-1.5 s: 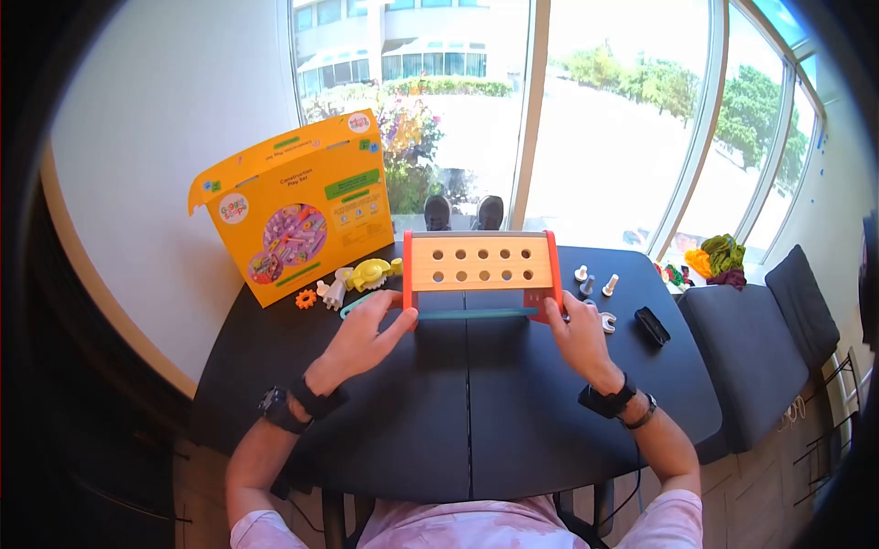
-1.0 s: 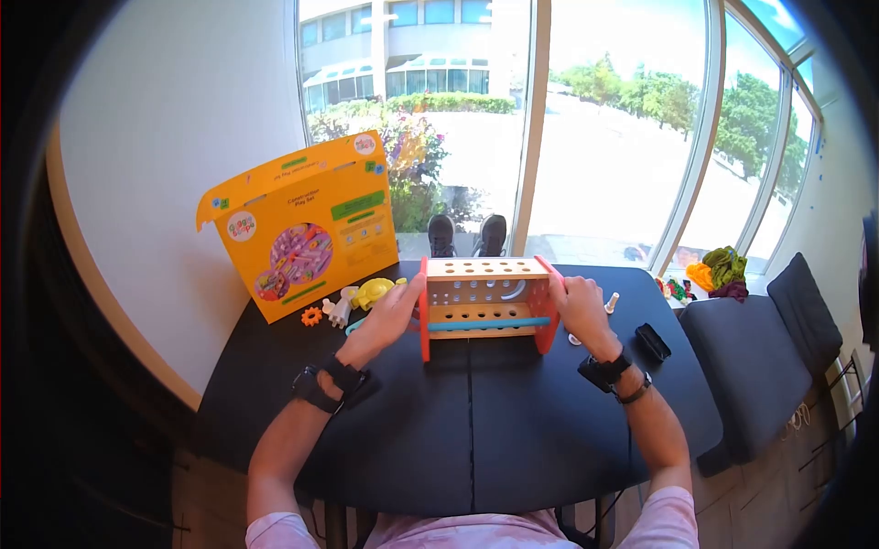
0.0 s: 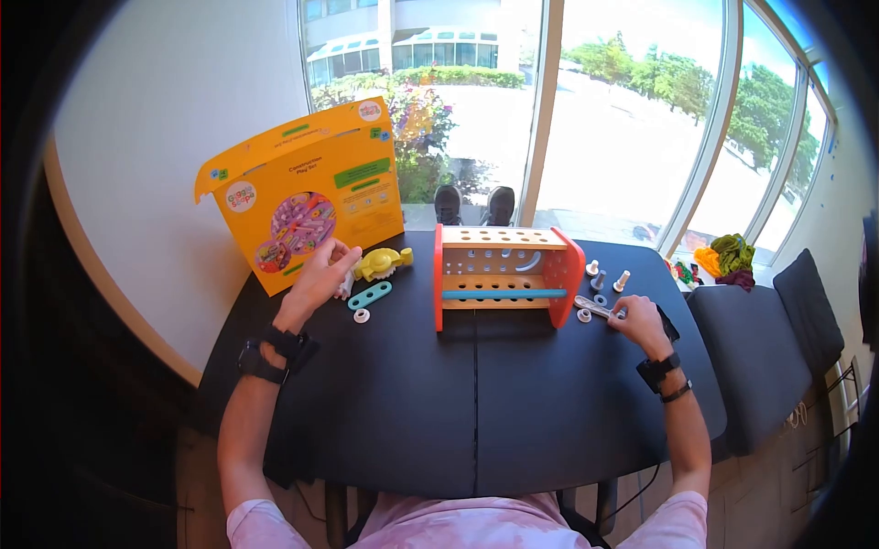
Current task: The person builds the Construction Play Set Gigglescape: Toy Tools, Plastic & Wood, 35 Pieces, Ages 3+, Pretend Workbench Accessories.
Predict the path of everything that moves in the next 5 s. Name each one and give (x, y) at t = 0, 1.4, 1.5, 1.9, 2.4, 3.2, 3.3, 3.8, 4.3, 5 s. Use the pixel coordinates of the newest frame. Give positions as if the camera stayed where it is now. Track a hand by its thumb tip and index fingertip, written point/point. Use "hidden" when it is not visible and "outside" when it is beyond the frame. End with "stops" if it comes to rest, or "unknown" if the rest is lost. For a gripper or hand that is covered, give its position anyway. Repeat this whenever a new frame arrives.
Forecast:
light gray toy wrench: (597, 309) (571, 291) (555, 288) (498, 325) (490, 328) (475, 354) (472, 356) (474, 339) (466, 322) (455, 309)
white toy nut: (361, 316) (420, 296) (430, 298) (439, 310) (450, 327) (458, 326) (455, 325) (469, 312) (462, 298) (454, 280)
white toy bolt: (329, 277) (329, 277) (329, 277) (329, 277) (329, 277) (329, 277) (329, 277) (327, 274) (325, 272) (417, 280)
left hand: (358, 249)/(349, 261) (413, 299)/(419, 290) (421, 307)/(433, 293) (438, 324)/(436, 304) (446, 335)/(451, 313) (443, 317)/(441, 314) (442, 317)/(440, 315) (351, 262)/(347, 261) (328, 278)/(322, 271) (416, 284)/(413, 279)
right hand: (612, 320)/(617, 316) (582, 301)/(570, 289) (566, 312)/(554, 293) (521, 340)/(506, 318) (510, 344)/(500, 320) (487, 368)/(468, 357) (484, 367)/(465, 359) (487, 357)/(470, 345) (476, 333)/(466, 322) (462, 321)/(453, 310)

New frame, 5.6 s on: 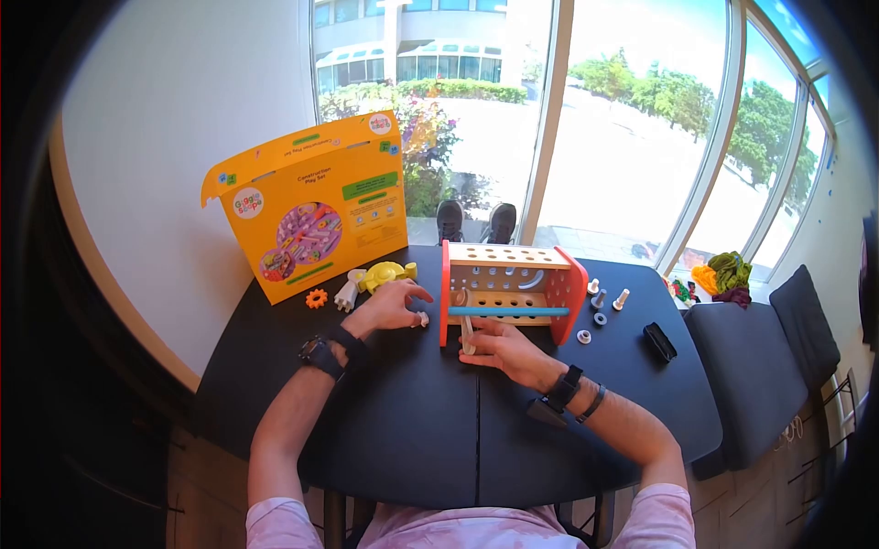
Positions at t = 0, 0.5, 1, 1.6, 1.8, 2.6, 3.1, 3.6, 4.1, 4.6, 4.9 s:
white toy bolt: (422, 318) (417, 302) (431, 287) (443, 289) stops
left hand: (419, 319)/(429, 301) (420, 313)/(424, 302) (436, 288)/(431, 282) (450, 289)/(440, 286) (450, 288)/(444, 285) (445, 289)/(446, 285) (444, 285)/(446, 286) (444, 284)/(441, 270) (442, 292)/(442, 287) (440, 284)/(436, 277) (444, 286)/(442, 275)
right hand: (469, 336)/(460, 325) (469, 336)/(460, 324) (471, 335)/(462, 325) (470, 334)/(461, 326) (470, 334)/(461, 326) (467, 323)/(461, 321) stops

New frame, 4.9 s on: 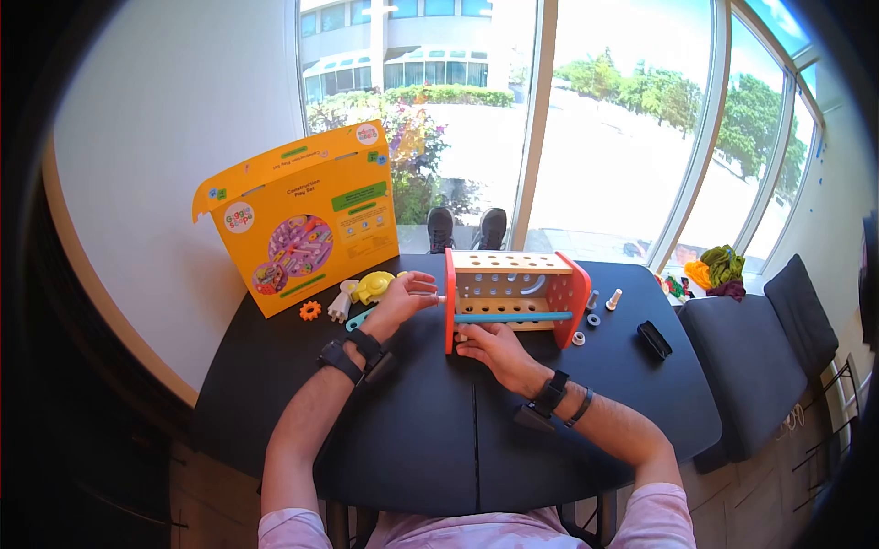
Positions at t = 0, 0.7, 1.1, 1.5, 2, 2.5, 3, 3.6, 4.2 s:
light gray toy wrench: (460, 323) (460, 322) (460, 323) (459, 322) (460, 323) (459, 325) (459, 344) (485, 353) (477, 329)
left hand: (436, 294)/(434, 283) (436, 290)/(434, 281) (437, 301)/(435, 287) (439, 296)/(438, 282) (440, 295)/(437, 287) (440, 302)/(436, 284) (433, 303)/(428, 286) (410, 272)/(405, 260) (477, 350)/(491, 337)
right hand: (462, 325)/(453, 327) (462, 324)/(453, 326) (462, 325)/(453, 326) (462, 325)/(453, 326) (462, 326)/(452, 327) (461, 326)/(451, 327) (465, 350)/(455, 344) (498, 381)/(479, 373) (493, 373)/(471, 368)

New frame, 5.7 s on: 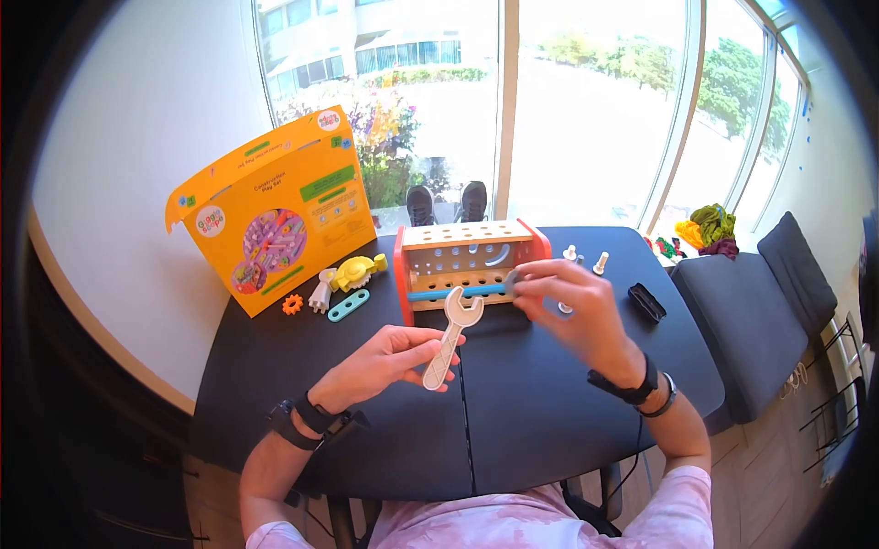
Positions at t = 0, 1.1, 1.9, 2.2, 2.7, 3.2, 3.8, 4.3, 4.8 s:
light gray toy wrench: (449, 340) (442, 334) (467, 332) (462, 329) (468, 330) (496, 296) (493, 274) (493, 268) (491, 266)
gray toy nut: (514, 284) (471, 305) (468, 289) (463, 288) (468, 289) (493, 265) (487, 250) stops
gray toy bolt: (578, 261) (578, 261) (578, 261) (578, 261) (571, 272) (534, 178) (482, 215) stops
left hand: (438, 343)/(462, 343) (439, 348)/(443, 320) (460, 335)/(482, 330) (454, 333)/(476, 330) (460, 331)/(481, 331) (489, 297)/(501, 293) (487, 270)/(496, 274) (488, 262)/(495, 263) (487, 260)/(495, 256)
right hand: (525, 299)/(521, 289) (484, 323)/(472, 309) (539, 249)/(529, 242) (575, 245)/(568, 240) (576, 275)/(572, 268) (529, 183)/(527, 174) (485, 205)/(486, 203) (481, 209)/(487, 205) (482, 212)/(478, 206)

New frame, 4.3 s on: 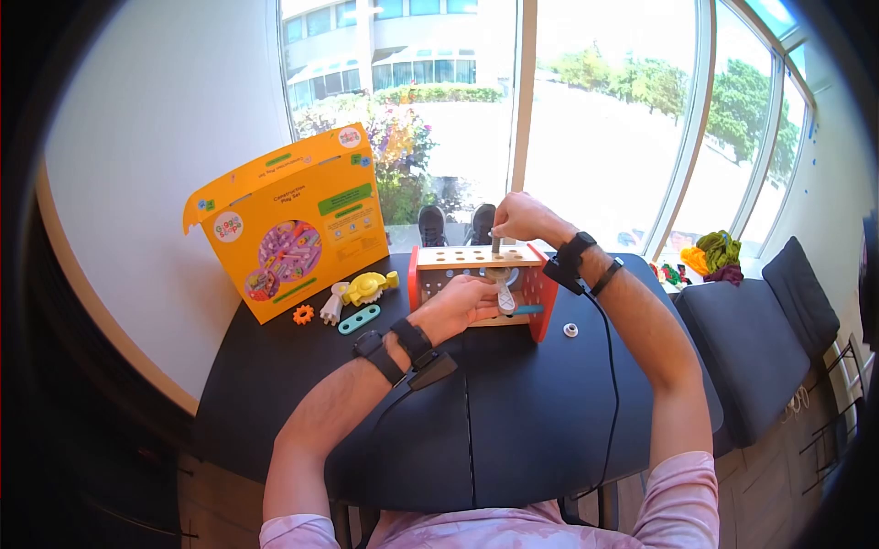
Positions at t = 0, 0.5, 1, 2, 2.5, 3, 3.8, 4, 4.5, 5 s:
right hand: (494, 233)/(500, 230) (495, 236)/(492, 230) (497, 242)/(495, 237) (477, 233)/(500, 239) (483, 239)/(505, 242) stops

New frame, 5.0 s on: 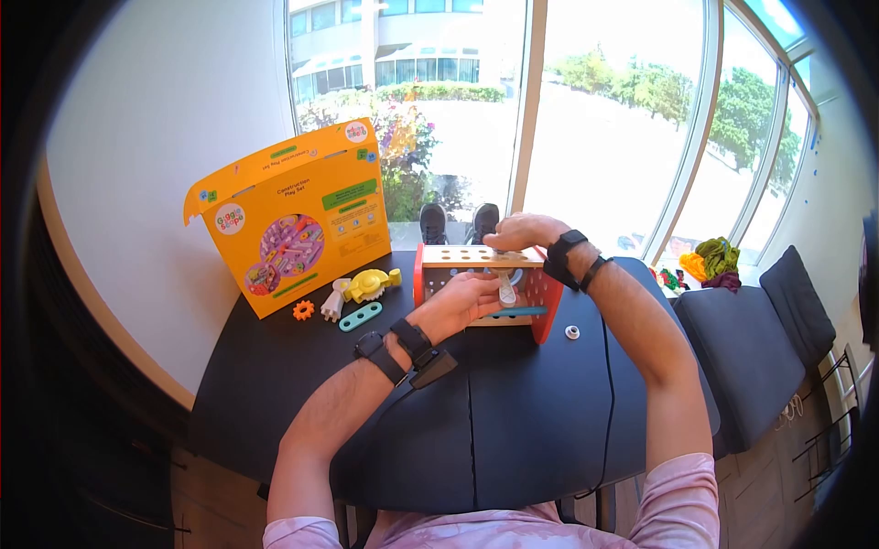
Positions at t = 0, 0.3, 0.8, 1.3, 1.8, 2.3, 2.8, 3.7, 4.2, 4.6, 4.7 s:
light gray toy wrench: (507, 288) (507, 289) (506, 289) (507, 289) (507, 289) (506, 289) (506, 289) (497, 320) (501, 313) (600, 254) (599, 284)
left hand: (501, 277)/(509, 277) (500, 276)/(509, 277) (500, 276)/(508, 278) (500, 276)/(509, 279) (501, 277)/(508, 278) (501, 278)/(508, 278) (501, 278)/(506, 278) (495, 319)/(501, 317) (491, 315)/(504, 308) (448, 311)/(458, 297) (427, 306)/(437, 294)
right hand: (485, 243)/(505, 244) (486, 243)/(508, 242) (487, 243)/(508, 246) (485, 244)/(505, 244) (489, 241)/(508, 244) (494, 243)/(509, 249) (493, 245)/(508, 247) (505, 273)/(526, 282) (506, 337)/(493, 332) (598, 276)/(600, 271) (603, 301)/(610, 299)

